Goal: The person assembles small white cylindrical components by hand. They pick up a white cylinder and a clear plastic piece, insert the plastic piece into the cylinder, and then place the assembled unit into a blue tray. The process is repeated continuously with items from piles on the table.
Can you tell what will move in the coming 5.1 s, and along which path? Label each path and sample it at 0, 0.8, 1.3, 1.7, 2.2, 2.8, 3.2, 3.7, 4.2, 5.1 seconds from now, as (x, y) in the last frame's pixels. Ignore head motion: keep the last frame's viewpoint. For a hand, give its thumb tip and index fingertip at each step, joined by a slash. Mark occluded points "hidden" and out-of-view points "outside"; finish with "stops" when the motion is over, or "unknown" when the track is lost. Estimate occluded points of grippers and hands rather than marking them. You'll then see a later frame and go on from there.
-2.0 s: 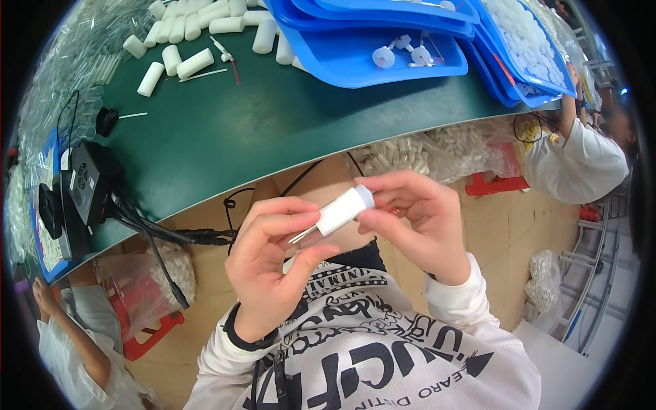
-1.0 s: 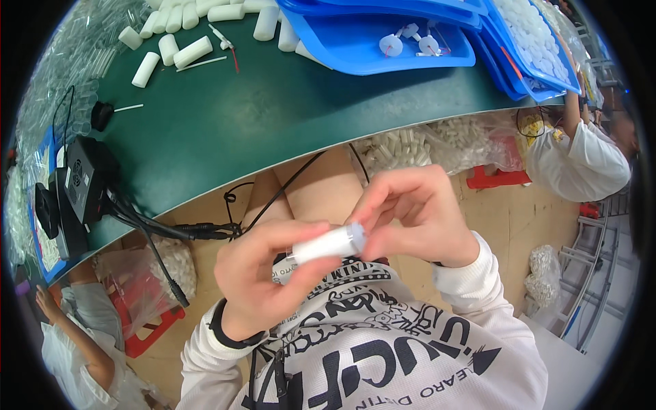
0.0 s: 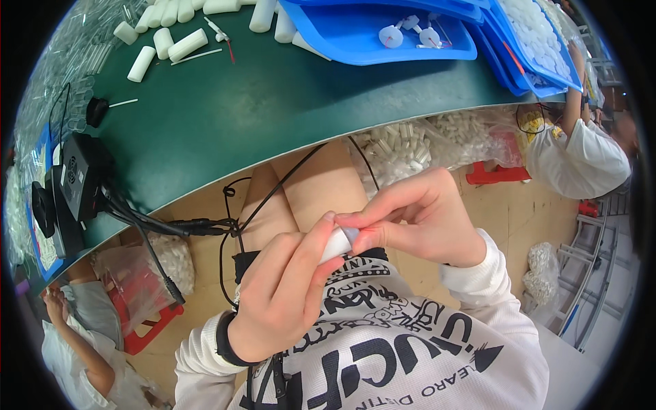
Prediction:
capped clear tube with white core: (336, 244) (296, 178) (289, 186) (296, 185) (296, 180) (331, 221) (351, 213) hidden hidden hidden
left hand: (332, 257)/(331, 218) (289, 181)/(306, 171) (281, 185)/(299, 177) (286, 188)/(305, 177) (287, 187)/(301, 173) (324, 240)/(290, 222) (336, 223)/(323, 209) (315, 295)/(320, 199) (145, 45)/(139, 45) unknown
right hand: (359, 240)/(350, 223) (307, 194)/(291, 220) (299, 199)/(269, 217) (304, 204)/(286, 220) (308, 199)/(296, 213) (364, 231)/(359, 196) (374, 224)/(375, 203) (405, 145)/(405, 142) (414, 147)/(422, 142) outside

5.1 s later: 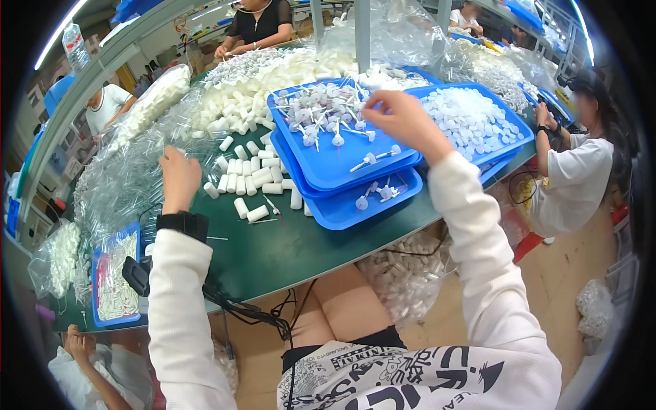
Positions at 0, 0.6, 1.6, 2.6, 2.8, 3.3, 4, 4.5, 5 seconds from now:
white foam cylinder: hidden (293, 247) (315, 282) (314, 286) (321, 289) (331, 291) (329, 295) (344, 283) (356, 281)
translucent cap with stem and wires: hidden (365, 182) (354, 272) (362, 269) (367, 268) (355, 281) (349, 288) (364, 276) (371, 280)
clear plastic tube: hidden (285, 274) hidden hidden hidden (308, 302) (305, 307) (320, 296) (322, 289)
left hand: (188, 161)/(176, 153) (307, 259)/(301, 230) (312, 290)/(309, 273) (322, 295)/(299, 283) (326, 299)/(306, 286) (336, 301)/(316, 288) (326, 300)/(315, 291) (338, 302)/(328, 281) (311, 291)/(321, 280)
right hand: (365, 116)/(369, 113) (376, 195)/(366, 176) (373, 276)/(350, 270) (364, 285)/(371, 266) (369, 279)/(375, 266) (360, 290)/(363, 279) (354, 302)/(356, 290) (356, 294)/(353, 266) (366, 282)/(366, 270)

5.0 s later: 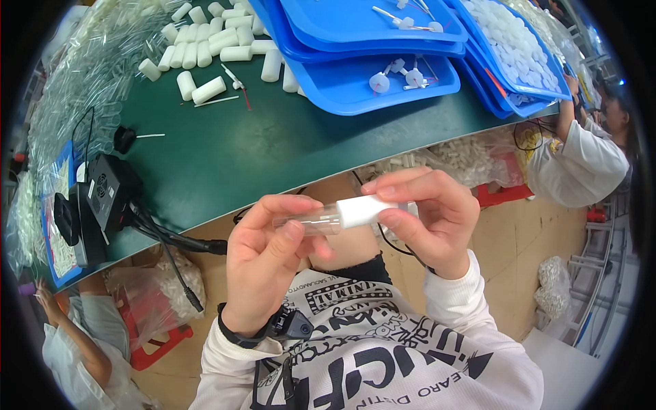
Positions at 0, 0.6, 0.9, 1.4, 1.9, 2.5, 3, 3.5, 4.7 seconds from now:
white foam cylinder: (364, 210) (362, 223) (353, 217) (330, 237) (317, 232) (330, 256) (330, 254) (339, 264) (349, 229)
translucent cap with stem and wires: (388, 211) (395, 217) (383, 210) (354, 228) (348, 224) (357, 243) (356, 242) (353, 255) (369, 223)
clear plastic tube: (308, 221) (314, 231) (316, 230) (323, 240) (313, 234) (326, 258) (328, 254) (339, 264) (349, 229)
left hand: (288, 226)/(305, 203) (324, 242)/(322, 214) (325, 243)/(319, 216) (326, 249)/(322, 229) (316, 239)/(312, 215) (338, 271)/(336, 234) (342, 265)/(333, 224) (329, 265)/(333, 231) (337, 241)/(329, 218)
right hand: (381, 214)/(385, 194) (371, 233)/(372, 216) (378, 225)/(371, 185) (358, 239)/(352, 215) (362, 215)/(356, 188) (356, 267)/(352, 230) (350, 265)/(349, 219) (354, 273)/(345, 253) (358, 239)/(366, 193)

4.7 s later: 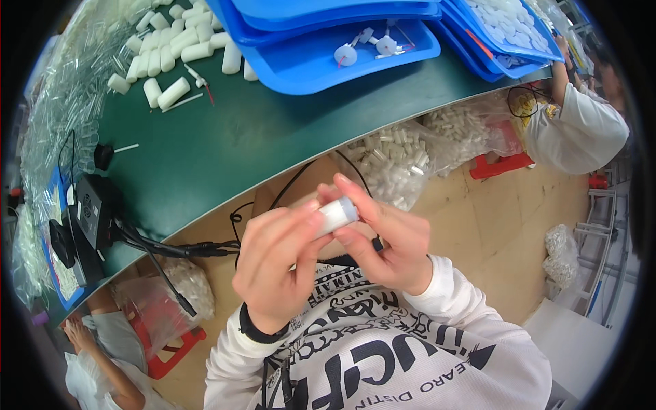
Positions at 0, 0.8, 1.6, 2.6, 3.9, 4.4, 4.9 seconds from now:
white foam cylinder: (328, 218) (349, 256) (424, 139) hidden hidden hidden hidden
white foam cylinder: (153, 92) (153, 92) (153, 92) hidden hidden (190, 220) (251, 199)
translucent cap with stem and wires: (350, 209) (386, 245) (434, 140) hidden hidden hidden hidden
translucent cap with stem and wires: hidden hidden hidden hidden hidden (322, 167) (343, 173)
clear plastic tube: (328, 218) (346, 257) (423, 139) hidden hidden hidden hidden
left hand: (319, 231)/(303, 209) (347, 263)/(306, 264) (399, 209)/(391, 165) (103, 93)/(94, 92) (102, 121)/(86, 87) (242, 236)/(175, 167) (259, 215)/(248, 172)
right hand: (340, 228)/(341, 178) (362, 262)/(375, 201) (436, 139)/(428, 130) (453, 142)/(459, 133) outside (343, 163)/(327, 145) (349, 185)/(328, 134)

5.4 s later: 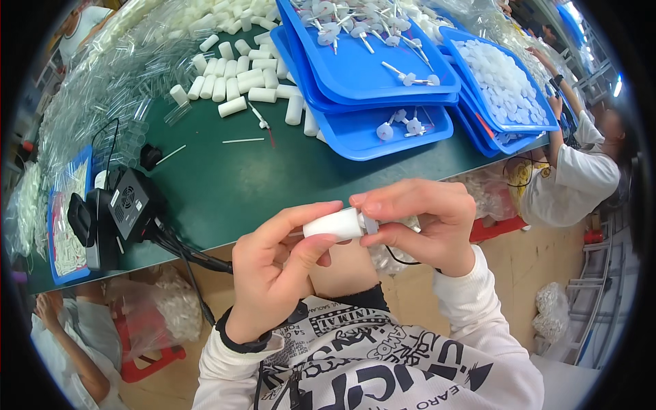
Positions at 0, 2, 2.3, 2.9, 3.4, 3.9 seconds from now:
white foam cylinder: (334, 227) (384, 206) (382, 224) (375, 229) (367, 234) (345, 260)
translucent cap with stem and wires: (368, 221) (422, 208) (419, 225) (407, 220) (397, 222) (368, 252)
clear plastic tube: (296, 236) (323, 217) (327, 225) (329, 242) (337, 245) (341, 259)
left hand: (327, 243)/(334, 208) (320, 236)/(317, 195) (330, 242)/(330, 207) (335, 248)/(334, 225) (342, 252)/(338, 225) (344, 268)/(348, 244)
right hand: (370, 239)/(374, 211) (412, 222)/(410, 184) (413, 239)/(410, 210) (391, 235)/(392, 214) (406, 229)/(401, 202) (376, 260)/(369, 237)

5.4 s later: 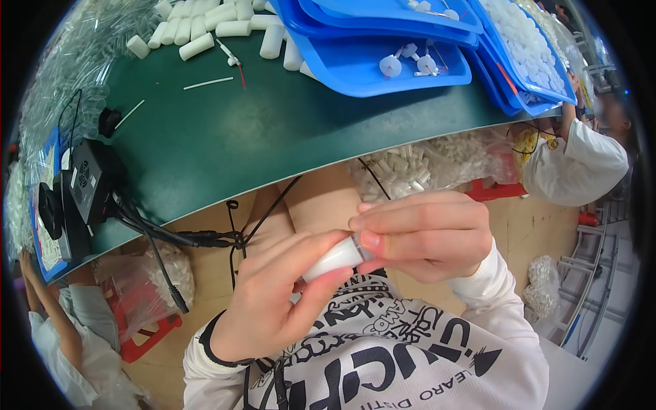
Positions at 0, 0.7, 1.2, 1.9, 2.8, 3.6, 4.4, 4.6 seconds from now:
white foam cylinder: (332, 260) (345, 263) (334, 260) (322, 253) (327, 243) (367, 211) hidden hidden
translucent cap with stem and wires: (361, 247) (366, 251) (356, 246) (351, 237) (355, 229) (395, 202) hidden hidden
clear plastic tube: (330, 261) (345, 263) (334, 260) (321, 254) (326, 244) (365, 212) hidden hidden
left hand: (341, 271)/(345, 233) (335, 273)/(335, 233) (330, 267)/(325, 223) (325, 266)/(340, 237) (339, 260)/(343, 217) (347, 234)/(334, 217) (121, 50)/(113, 39) (125, 52)/(136, 31)
right hand: (366, 266)/(371, 241) (382, 268)/(373, 238) (366, 251)/(362, 230) (382, 233)/(380, 204) (412, 237)/(412, 170) (387, 211)/(391, 175) (401, 155)/(416, 154) (423, 166)/(433, 162)

